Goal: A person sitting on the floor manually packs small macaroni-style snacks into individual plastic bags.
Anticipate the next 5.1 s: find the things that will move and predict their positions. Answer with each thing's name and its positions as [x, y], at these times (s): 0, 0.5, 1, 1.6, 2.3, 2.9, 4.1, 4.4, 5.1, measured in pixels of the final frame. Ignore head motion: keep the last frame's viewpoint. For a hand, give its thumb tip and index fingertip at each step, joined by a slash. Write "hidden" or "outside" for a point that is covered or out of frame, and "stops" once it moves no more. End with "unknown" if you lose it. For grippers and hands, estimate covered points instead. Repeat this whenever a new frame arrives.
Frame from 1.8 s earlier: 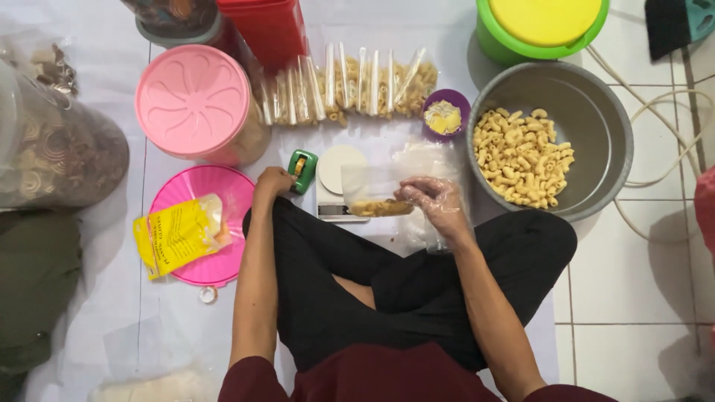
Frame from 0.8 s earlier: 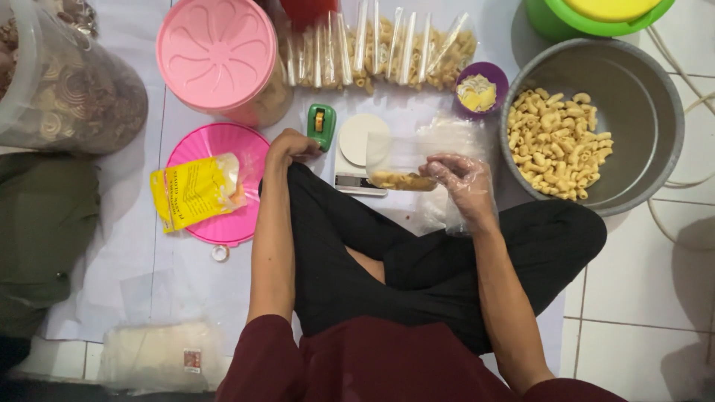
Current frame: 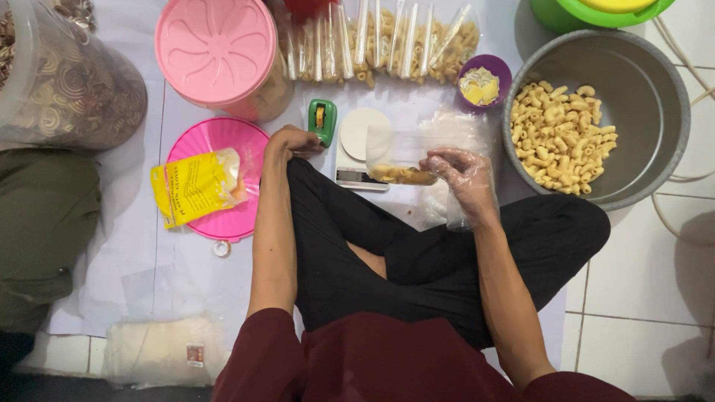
clear plastic bag of macaroni snacks: [400, 165] [400, 164] [400, 165] [400, 163] [402, 158] [399, 176] [388, 185] [380, 174] [391, 180]
left hand: [318, 143]/[311, 141] [313, 146]/[306, 143] [324, 151]/[306, 144] [287, 144]/[284, 138] [393, 153]/[365, 140] [395, 171]/[357, 132] [381, 174]/[356, 128] [364, 157]/[361, 144] [357, 165]/[371, 156]
right hand: [425, 160]/[427, 152] [426, 160]/[428, 152] [425, 160]/[426, 152] [427, 158]/[429, 150] [414, 177]/[425, 142] [457, 183]/[477, 109] [437, 113]/[438, 101] [466, 130]/[474, 124] [440, 159]/[474, 109]

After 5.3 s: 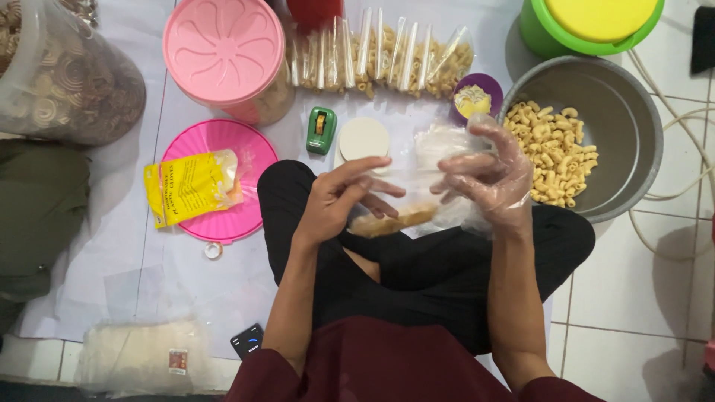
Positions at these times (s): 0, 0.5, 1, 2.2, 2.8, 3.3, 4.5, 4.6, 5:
clear plastic bag of macaroni snacks: [398, 204] [410, 194] [408, 198] [410, 203] [413, 206] [413, 205] [410, 213] [411, 212] [409, 207]
left hand: [367, 179]/[387, 164] [399, 199]/[394, 192] [379, 195]/[397, 185] [405, 197]/[378, 216] [409, 205]/[399, 192] [404, 203]/[403, 188] [416, 205]/[409, 185] [416, 205]/[407, 183] [410, 200]/[408, 188]
right hand: [453, 180]/[479, 126] [444, 192]/[460, 156] [451, 181]/[475, 128] [422, 193]/[442, 165] [427, 191]/[439, 191] [439, 190]/[432, 193] [436, 196]/[439, 175] [435, 194]/[438, 174] [430, 196]/[433, 177]

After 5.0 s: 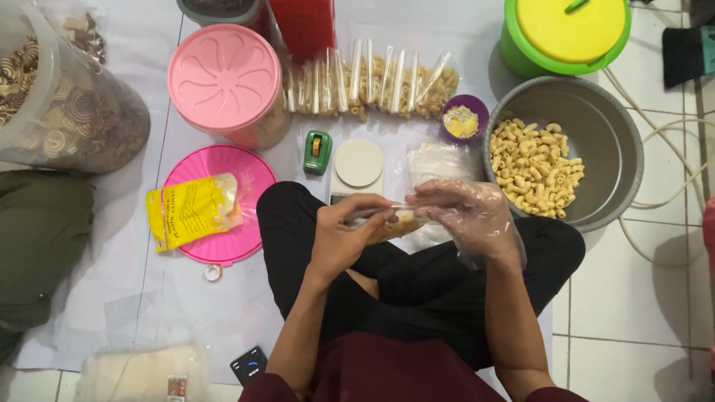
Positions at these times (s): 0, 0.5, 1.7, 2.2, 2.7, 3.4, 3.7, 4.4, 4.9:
clear plastic bag of macaroni snacks: [397, 222] [396, 225] [395, 228] [399, 224] [390, 206] [382, 194] [383, 194] [382, 192] [389, 198]
left hand: [397, 216]/[395, 204] [397, 218]/[384, 204] [394, 209]/[386, 196] [398, 213]/[388, 194] [387, 194]/[378, 186] [377, 187]/[370, 181] [376, 185]/[370, 180] [372, 188]/[361, 184] [378, 196]/[366, 192]
right hand: [415, 211]/[417, 193] [415, 210]/[418, 186] [408, 203]/[407, 193] [415, 205]/[418, 175] [422, 194]/[435, 180] [383, 189]/[387, 190] [383, 188]/[387, 190] [370, 192]/[378, 193] [375, 201]/[421, 163]

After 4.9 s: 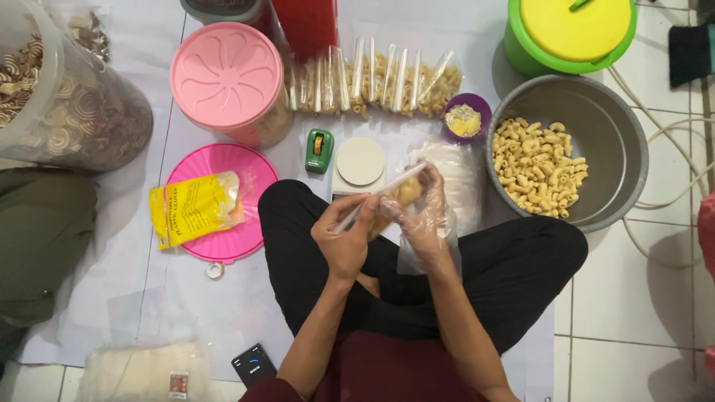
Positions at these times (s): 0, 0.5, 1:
clear plastic bag of macaroni snacks: [391, 200] [383, 205] [378, 189]
left hand: [380, 197]/[368, 194] [373, 193]/[358, 185] [348, 182]/[342, 176]
right hand: [377, 202]/[424, 164] [391, 211]/[412, 172] [392, 204]/[402, 174]

